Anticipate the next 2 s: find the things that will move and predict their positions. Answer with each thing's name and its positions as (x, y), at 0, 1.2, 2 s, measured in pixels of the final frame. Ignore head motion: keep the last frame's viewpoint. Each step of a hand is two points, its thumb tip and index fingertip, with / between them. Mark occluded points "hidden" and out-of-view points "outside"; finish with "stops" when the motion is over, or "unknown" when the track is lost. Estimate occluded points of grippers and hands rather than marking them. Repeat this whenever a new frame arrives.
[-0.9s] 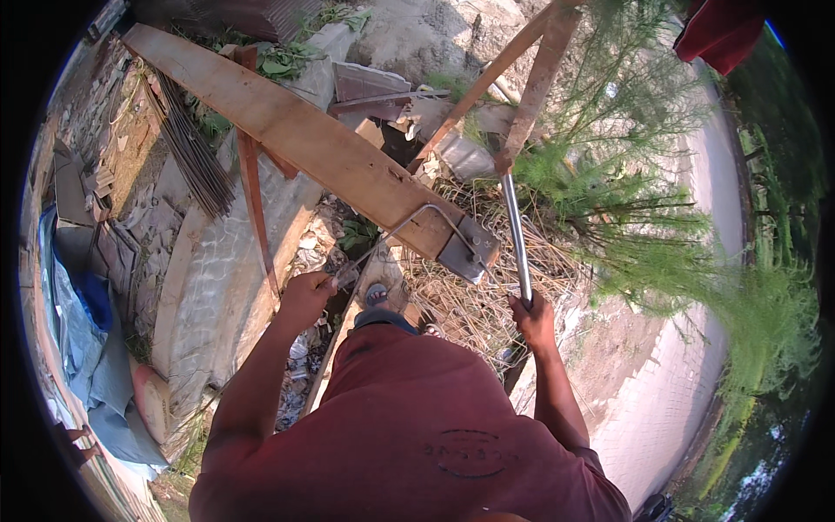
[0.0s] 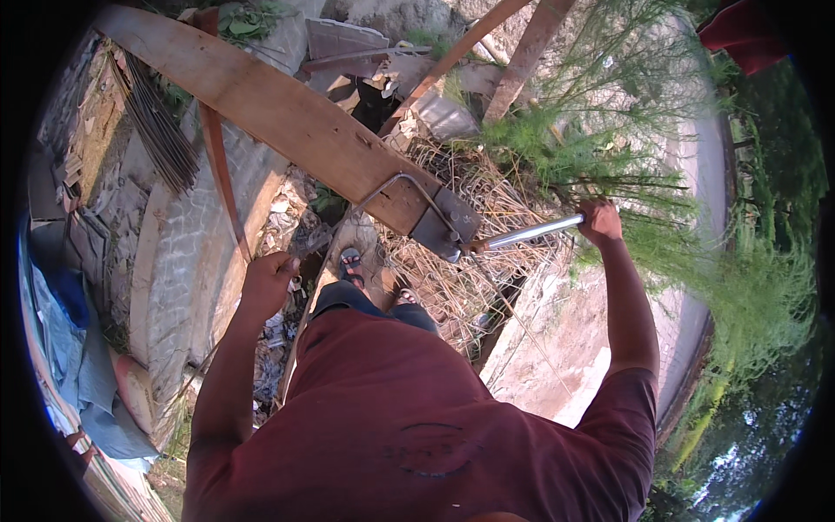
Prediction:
silver metal bending lever: (538, 230) (525, 204) (495, 289)
thin bent steel rebar rod: (365, 202) (471, 279) (386, 285)
left hand: (297, 263)/(291, 269) (481, 347)/(458, 322) (351, 331)/(338, 329)
right hand: (579, 215)/(583, 215) (561, 217)/(564, 214) (510, 324)/(521, 320)

